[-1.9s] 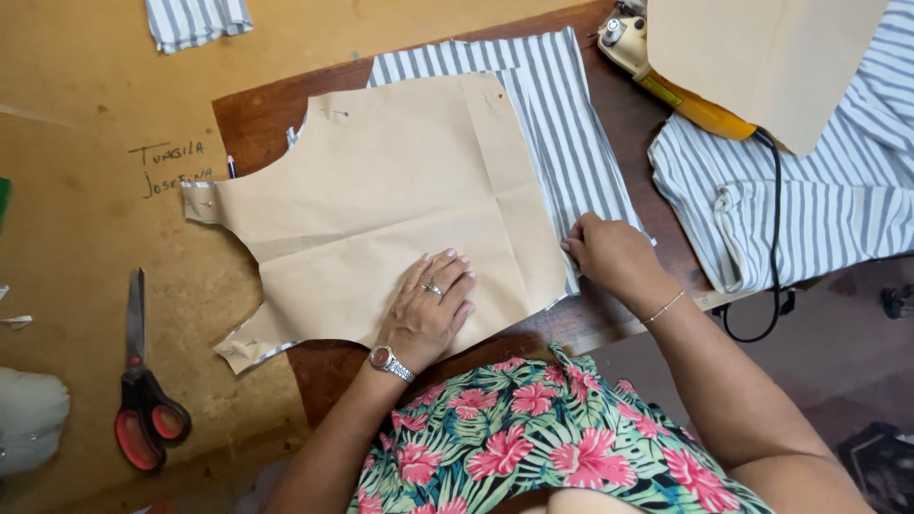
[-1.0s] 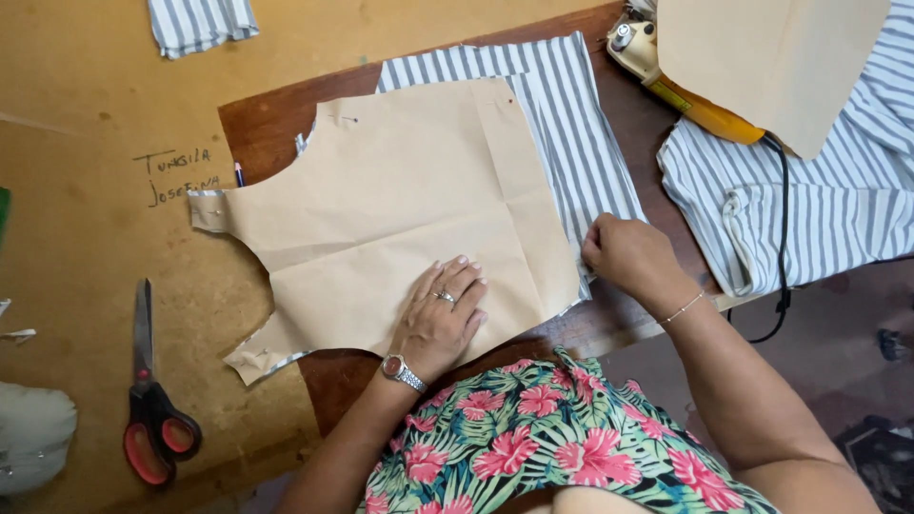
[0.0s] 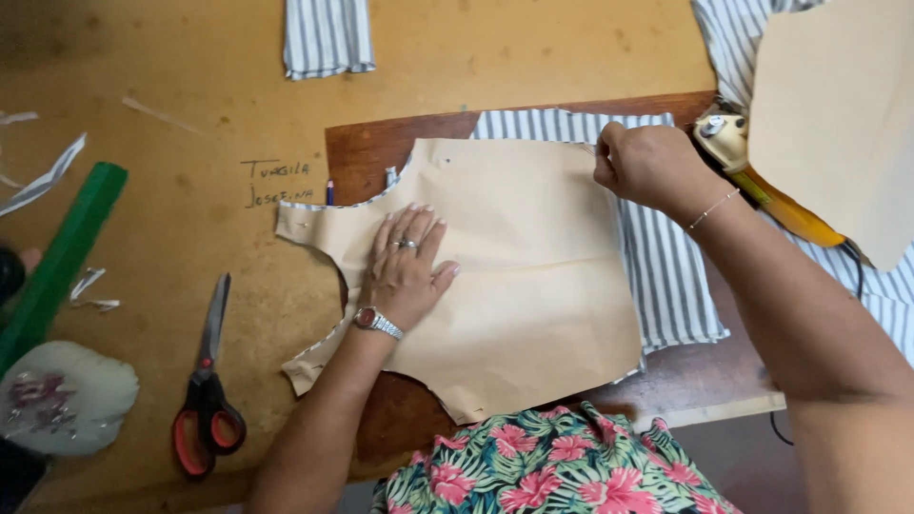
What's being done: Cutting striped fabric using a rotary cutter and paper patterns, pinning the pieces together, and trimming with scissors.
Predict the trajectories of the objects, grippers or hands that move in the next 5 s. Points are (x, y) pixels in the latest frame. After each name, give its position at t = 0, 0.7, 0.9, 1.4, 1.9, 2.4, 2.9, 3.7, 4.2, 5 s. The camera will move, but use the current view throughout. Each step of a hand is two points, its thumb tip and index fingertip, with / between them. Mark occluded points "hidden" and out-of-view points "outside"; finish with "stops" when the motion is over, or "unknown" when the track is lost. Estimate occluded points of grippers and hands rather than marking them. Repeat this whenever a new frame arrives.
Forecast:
sewing pin: (446, 160) (441, 151) (466, 175) hidden hidden hidden hidden hidden hidden hidden
sewing pin: (481, 408) (481, 408) (481, 408) (481, 408) (481, 408) (481, 408) (481, 408) (473, 414) (438, 387) hidden
sewing pin: (319, 367) (319, 367) (319, 367) (319, 367) (319, 367) (319, 367) (319, 367) (319, 367) (319, 367) (336, 311)
left hand: (457, 264)/(442, 223) (455, 265)/(440, 223) (453, 263)/(438, 224) (468, 317)/(473, 312) (389, 413)/(392, 410) (131, 482)/(139, 456) (129, 509)/(142, 497) (299, 425)/(297, 397) (288, 413)/(298, 389) (306, 398)/(296, 381)
right hand: (601, 156)/(618, 152) (454, 159)/(459, 158) (477, 181)/(492, 182) (472, 319)/(484, 315) (405, 446)/(410, 437) (127, 489)/(137, 480) (78, 416)/(81, 422) (475, 422)/(477, 413) (439, 394)/(447, 385) (343, 315)/(353, 305)

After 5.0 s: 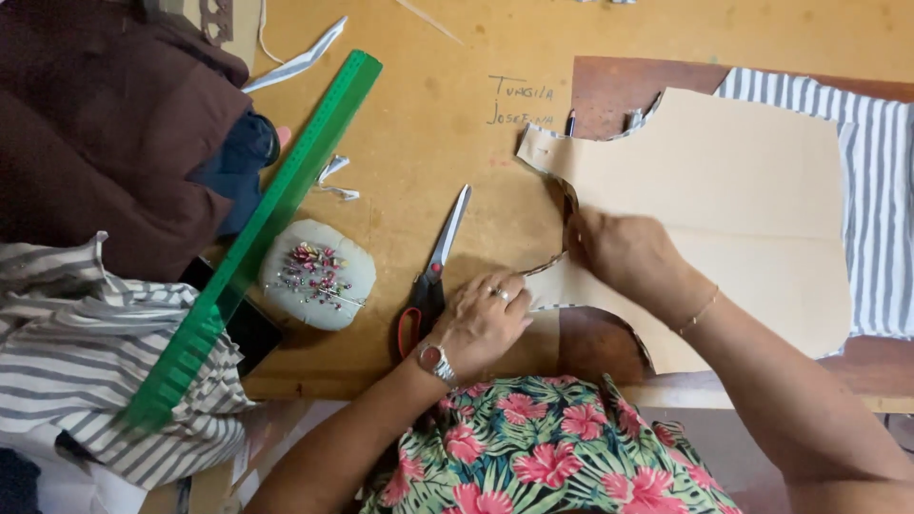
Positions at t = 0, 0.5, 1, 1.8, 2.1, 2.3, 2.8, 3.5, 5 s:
brown paper bodice pattern: (707, 228) (707, 228) (707, 228) (707, 228) (707, 228) (707, 228) (712, 247) (797, 260) outside
left hand: (533, 313)/(526, 295) (559, 221)/(536, 174) (564, 218)/(536, 173) (397, 424)/(398, 414) (381, 429)/(379, 414) (404, 419)/(412, 404) (527, 315)/(539, 303) (542, 269)/(555, 264) (572, 277)/(551, 251)
right hand: (576, 241)/(589, 233) (552, 158)/(564, 148) (549, 154)/(568, 152) (346, 292)/(343, 312) (321, 275)/(311, 277) (355, 293)/(340, 277) (671, 387)/(701, 353) (710, 381)/(727, 352) outside

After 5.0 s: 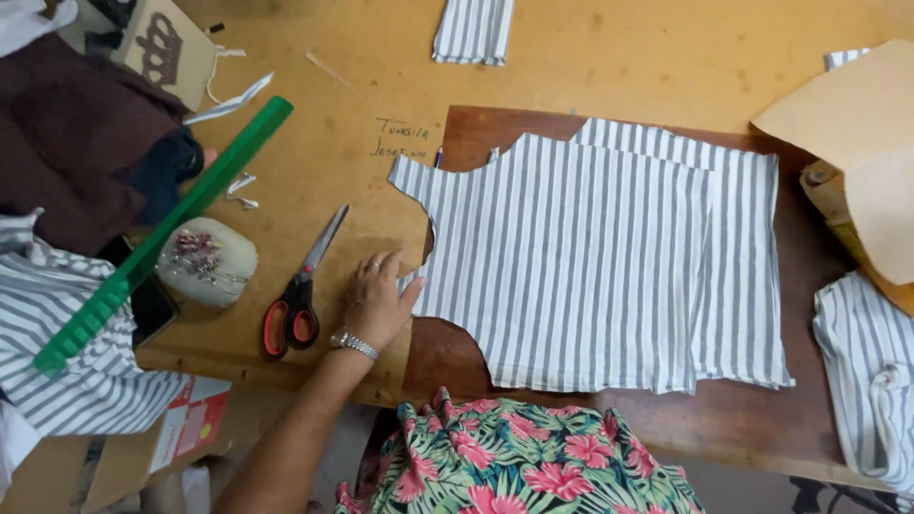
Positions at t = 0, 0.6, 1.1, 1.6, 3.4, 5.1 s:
brown paper bodice pattern: (850, 114) (874, 232) stops
striped fabric bodice piece with shoulder straps: (557, 264) (562, 260) (440, 176) (415, 167) stops
striped fabric panel: hidden hidden hidden hidden (794, 436) (630, 368)
left hand: (422, 284)/(407, 260) (450, 258)/(447, 232) (267, 98)/(291, 36) (366, 255)/(376, 243) (789, 223)/(800, 203) (375, 159)/(360, 106)
right hand: (823, 301)/(841, 289) (662, 316)/(686, 328) (625, 166)/(634, 153) (581, 275)/(589, 272) unknown

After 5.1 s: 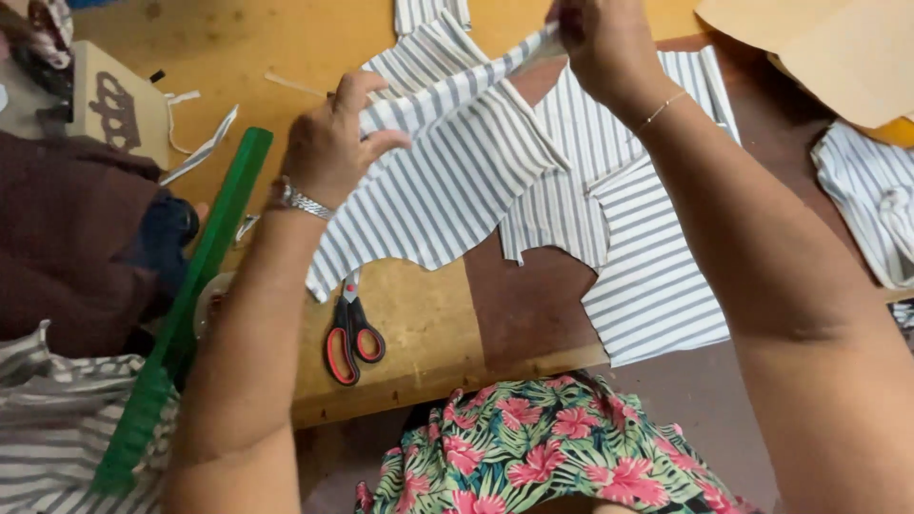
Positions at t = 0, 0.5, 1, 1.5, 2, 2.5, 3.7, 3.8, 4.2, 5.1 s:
striped fabric panel: (654, 271) (654, 271) (654, 271) (654, 271) (654, 271) (654, 271) (596, 313) (602, 331) (502, 386) (492, 400)
striped fabric panel: (464, 89) (685, 150) outside (725, 262) (696, 250) (700, 238) (764, 297) (765, 327) (684, 448) outside

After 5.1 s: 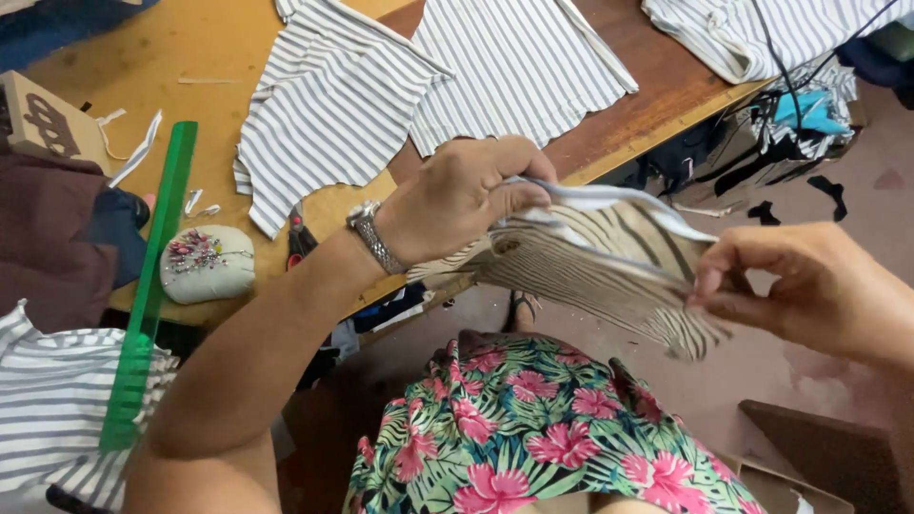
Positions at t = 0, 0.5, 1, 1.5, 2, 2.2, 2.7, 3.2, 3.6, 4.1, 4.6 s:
striped fabric panel: (464, 264) (482, 268) (460, 269) (484, 201) (481, 215) (483, 216) (481, 205) (477, 202) (527, 135) (478, 196) (480, 199)
striped fabric panel: (600, 264) (638, 290) (603, 217) (557, 128) (545, 146) (535, 141) (537, 142) (518, 145) (514, 132) (511, 138) (507, 141)
left hand: (546, 192)/(551, 185) (605, 185)/(606, 190) (552, 157)/(556, 163) (488, 54)/(487, 49) (464, 82)/(467, 74) (477, 96)/(469, 77) (462, 79)/(457, 84) (471, 74)/(466, 65) (450, 47)/(458, 71) (469, 53)/(480, 61) (456, 68)/(479, 97)
right hand: (693, 309)/(699, 294) (721, 289)/(689, 288) (727, 195)/(707, 191) (543, 70)/(538, 44) (483, 76)/(483, 74) (496, 72)/(492, 69) (500, 102)/(496, 100) (479, 88)/(476, 91) (484, 123)/(480, 124) (474, 74)/(476, 72) (480, 77)/(487, 73)

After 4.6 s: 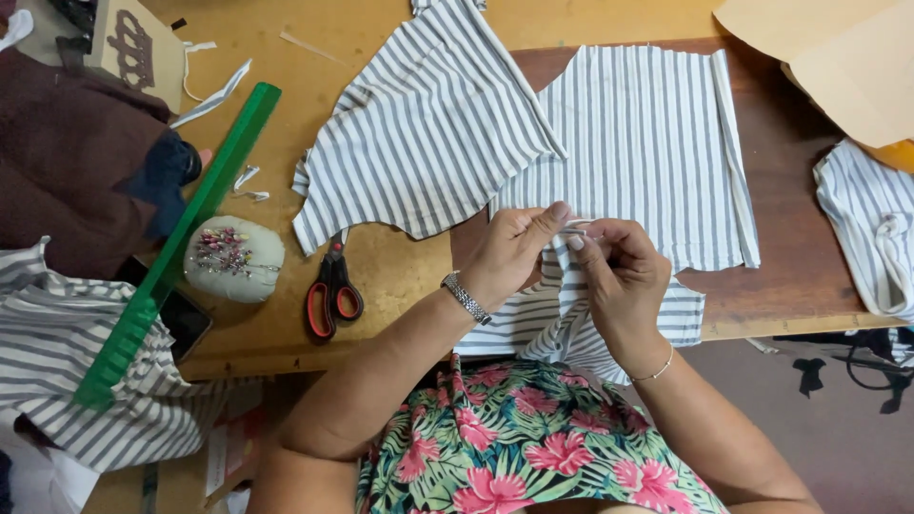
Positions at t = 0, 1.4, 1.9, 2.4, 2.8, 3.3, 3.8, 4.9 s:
striped fabric panel: (517, 321) (680, 308) (682, 307) (516, 323) (520, 327) (519, 311) (496, 311) (495, 301)
striped fabric panel: (571, 314) (570, 314) (561, 302) (575, 307) (582, 302) (593, 296) (581, 281) (589, 271)
left hand: (555, 208)/(565, 241) (578, 251)/(580, 258) (536, 221)/(525, 270) (542, 224)/(525, 275) (526, 224)/(521, 271) (506, 216)/(499, 257) (462, 209)/(457, 253) (470, 204)/(478, 180)
right hand: (576, 233)/(586, 230) (586, 217)/(588, 216) (568, 243)/(589, 222) (589, 231)/(587, 221) (603, 257)/(606, 247) (645, 228)/(643, 253) (676, 218)/(665, 220) (661, 152)/(653, 164)

